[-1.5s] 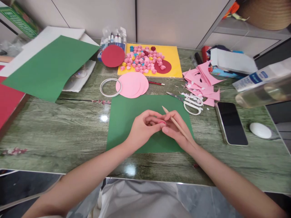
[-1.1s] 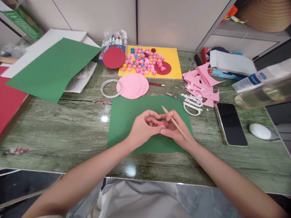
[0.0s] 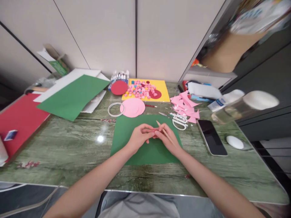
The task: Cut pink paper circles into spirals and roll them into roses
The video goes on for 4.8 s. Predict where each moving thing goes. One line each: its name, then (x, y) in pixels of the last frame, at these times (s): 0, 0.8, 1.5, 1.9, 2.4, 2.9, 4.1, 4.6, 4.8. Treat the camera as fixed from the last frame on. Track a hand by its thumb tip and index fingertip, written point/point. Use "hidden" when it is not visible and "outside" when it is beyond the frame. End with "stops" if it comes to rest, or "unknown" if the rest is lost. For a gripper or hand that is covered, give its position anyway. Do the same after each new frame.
small pink paper rose: (154, 131) (149, 116) (147, 115) (147, 118) (147, 116) stops
pointed wooden stick: (165, 133) (157, 118) stops
left hand: (156, 132)/(153, 130) (149, 116)/(147, 116) (149, 116)/(146, 116) (150, 118)/(144, 119) (150, 117)/(146, 116) (149, 116)/(148, 115) (148, 117)/(144, 115) stops
right hand: (156, 132)/(160, 133) (149, 117)/(151, 119) (149, 117)/(145, 116) (147, 119)/(145, 119) (148, 117)/(146, 118) stops

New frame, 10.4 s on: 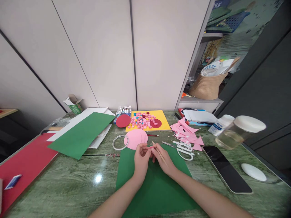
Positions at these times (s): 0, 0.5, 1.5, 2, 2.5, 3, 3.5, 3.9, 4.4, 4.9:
small pink paper rose: (151, 148) (151, 148) (152, 147) (152, 146) (152, 146) (150, 146) (148, 144) (139, 123) hidden hidden
left hand: (151, 149)/(147, 146) (151, 149)/(148, 147) (153, 149)/(152, 149) (153, 149)/(153, 149) (152, 148)/(151, 147) (150, 147)/(150, 146) (149, 146)/(149, 144) (142, 122)/(142, 122) (139, 125)/(138, 123) (135, 130)/(133, 128)

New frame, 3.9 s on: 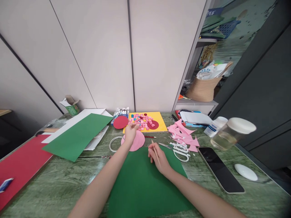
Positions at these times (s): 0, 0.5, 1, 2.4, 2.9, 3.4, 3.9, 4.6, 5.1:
left hand: (139, 124)/(139, 124) (136, 126)/(135, 124) (132, 131)/(131, 129) (133, 133)/(132, 130) (132, 133)/(131, 130) (132, 130)/(131, 128) unknown

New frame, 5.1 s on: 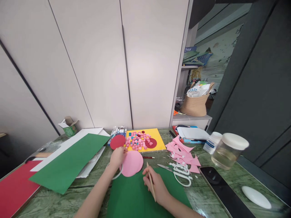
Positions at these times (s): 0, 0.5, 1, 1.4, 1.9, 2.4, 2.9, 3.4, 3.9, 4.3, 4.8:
pointed wooden stick: (151, 181) (150, 182) (149, 182) (150, 173) (145, 177) stops
pink paper circle: (132, 163) (132, 164) (133, 156) (133, 146) (130, 144) (123, 138) (131, 155) (144, 136) (120, 127) (116, 126) (115, 126)
white-handled scissors: (176, 173) (176, 173) (176, 173) (176, 173) (176, 173) (175, 172) (158, 144) (175, 132) (151, 148) (148, 149) (148, 148)
left hand: (128, 152)/(126, 152) (125, 155)/(127, 153) (127, 147)/(127, 149) (129, 143)/(127, 146) (123, 140)/(125, 140) (114, 132)/(119, 128) (128, 138)/(127, 133) (146, 148)/(142, 133) (128, 138)/(122, 129) (125, 137)/(116, 128) (124, 137)/(116, 127)
right hand: (144, 179)/(144, 176) (144, 179)/(143, 176) (144, 179)/(143, 176) (156, 172)/(151, 170) (182, 167)/(178, 167) (187, 176)/(182, 172) (151, 147)/(152, 146) (157, 136)/(160, 141) (143, 151)/(150, 160) (141, 153)/(149, 164) (141, 152)/(150, 164)

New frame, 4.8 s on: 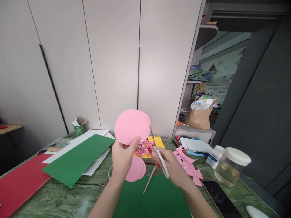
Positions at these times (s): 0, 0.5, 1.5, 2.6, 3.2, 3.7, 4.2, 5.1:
left hand: (138, 137)/(130, 129) (137, 136)/(130, 129) (138, 137)/(129, 129) (139, 137)/(129, 129) (139, 139)/(137, 140) (138, 138)/(135, 138) (138, 138)/(131, 128) (138, 140)/(131, 128)

